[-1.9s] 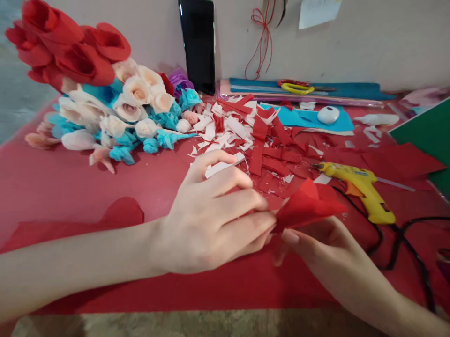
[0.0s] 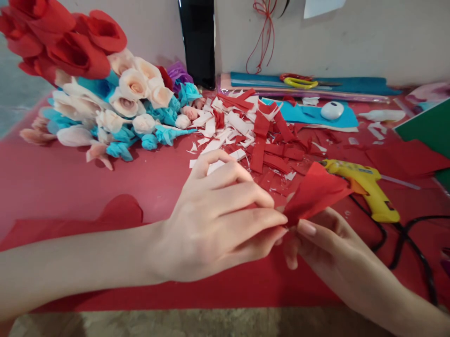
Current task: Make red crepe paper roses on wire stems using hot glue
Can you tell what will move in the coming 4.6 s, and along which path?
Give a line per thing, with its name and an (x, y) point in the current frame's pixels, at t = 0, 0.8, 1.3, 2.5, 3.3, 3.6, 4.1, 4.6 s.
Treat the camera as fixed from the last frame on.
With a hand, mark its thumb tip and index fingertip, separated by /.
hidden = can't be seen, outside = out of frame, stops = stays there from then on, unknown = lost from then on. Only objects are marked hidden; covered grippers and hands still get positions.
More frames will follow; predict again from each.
red crepe paper rose on wire stem: (314, 193) (318, 190) (316, 189) (339, 252) (338, 204) (323, 196) stops
left hand: (278, 225)/(281, 223) (271, 206)/(271, 216) (266, 205)/(273, 207) (273, 231)/(267, 238) (252, 164)/(255, 167) (250, 155)/(251, 163) (246, 179)/(257, 180) (258, 161)/(262, 173)
right hand: (296, 225)/(299, 223) (306, 220)/(306, 216) (305, 217)/(304, 211) (283, 244)/(300, 228) (317, 228)/(318, 218) (324, 225)/(315, 227) (322, 224)/(317, 229) (319, 220)/(316, 225)

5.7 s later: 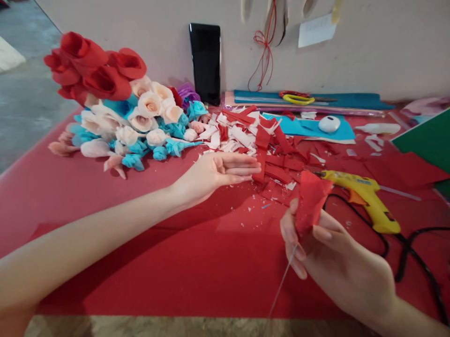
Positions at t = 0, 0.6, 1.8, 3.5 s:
red crepe paper rose on wire stem: (310, 201) (310, 201) (311, 200) (341, 200)
left hand: (253, 180)/(261, 163) (260, 179)/(260, 197) (260, 230)/(269, 242) (272, 237)/(272, 228)
right hand: (311, 224)/(311, 233) (311, 224)/(311, 236) (310, 223)/(302, 226) (324, 229)/(316, 226)

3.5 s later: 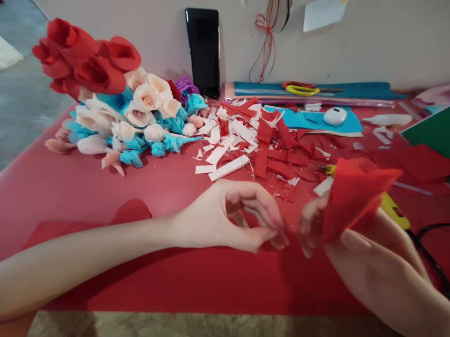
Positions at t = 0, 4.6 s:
left hand: (274, 235)/(275, 226) (283, 233)/(297, 246)

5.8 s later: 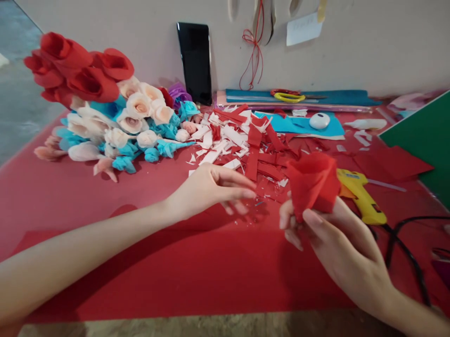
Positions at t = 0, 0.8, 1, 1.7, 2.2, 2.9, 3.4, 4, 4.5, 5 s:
red crepe paper rose on wire stem: (311, 185) (250, 220) (251, 219) (249, 223) (251, 225) (249, 216) (250, 213) (243, 187) (239, 186) (234, 175)
yellow hot glue gun: (356, 187) (356, 187) (356, 187) (356, 187) (356, 187) (356, 187) (371, 172) (348, 180) (362, 178) (384, 168)
left hand: (253, 190)/(258, 191) (255, 228)/(259, 221) (260, 231)/(266, 222) (258, 233)/(265, 224) (260, 229)/(262, 229) (262, 219)/(257, 220) (257, 215)/(254, 215) (246, 189)/(243, 188) (243, 187)/(239, 186) (240, 177)/(236, 172)
right hand: (305, 213)/(296, 220) (266, 238)/(256, 220) (267, 236)/(262, 233) (269, 230)/(274, 249) (268, 236)/(272, 247) (343, 189)/(336, 184) (361, 188)/(368, 183) (343, 198)/(346, 193) (359, 197)/(355, 191) (371, 191)/(358, 188)

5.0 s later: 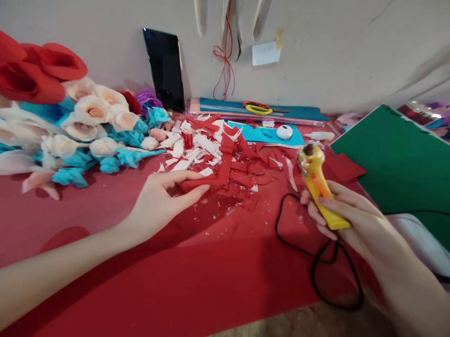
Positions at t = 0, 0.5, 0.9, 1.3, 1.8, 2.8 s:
red crepe paper rose on wire stem: (202, 185) (211, 200) (209, 193) (193, 169) (175, 152) (212, 211)
yellow hot glue gun: (316, 180) (297, 187) (294, 191) (293, 182) (288, 154) (290, 206)
left hand: (208, 187)/(205, 182) (217, 201)/(216, 198) (212, 195)/(210, 190) (200, 172)/(199, 171) (184, 152)/(187, 152) (215, 217)/(222, 207)
right hand: (318, 196)/(310, 193) (301, 193)/(294, 196) (299, 197)/(291, 200) (300, 192)/(292, 202) (296, 166)/(293, 171) (284, 230)/(302, 224)

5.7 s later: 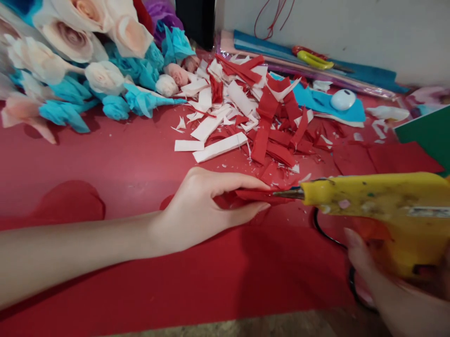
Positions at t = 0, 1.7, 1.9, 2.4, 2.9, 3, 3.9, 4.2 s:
red crepe paper rose on wire stem: (257, 196) (260, 195) (259, 195) (265, 208) (271, 208) (270, 214) (277, 235) (276, 235)
yellow hot glue gun: hidden (435, 172) (381, 172) hidden hidden hidden hidden hidden
left hand: (261, 204)/(271, 193) (261, 200)/(267, 188) (264, 206)/(270, 192) (271, 219)/(283, 205) (269, 221)/(284, 202) (275, 227)/(288, 206) (281, 247)/(310, 229) (283, 246)/(304, 231)

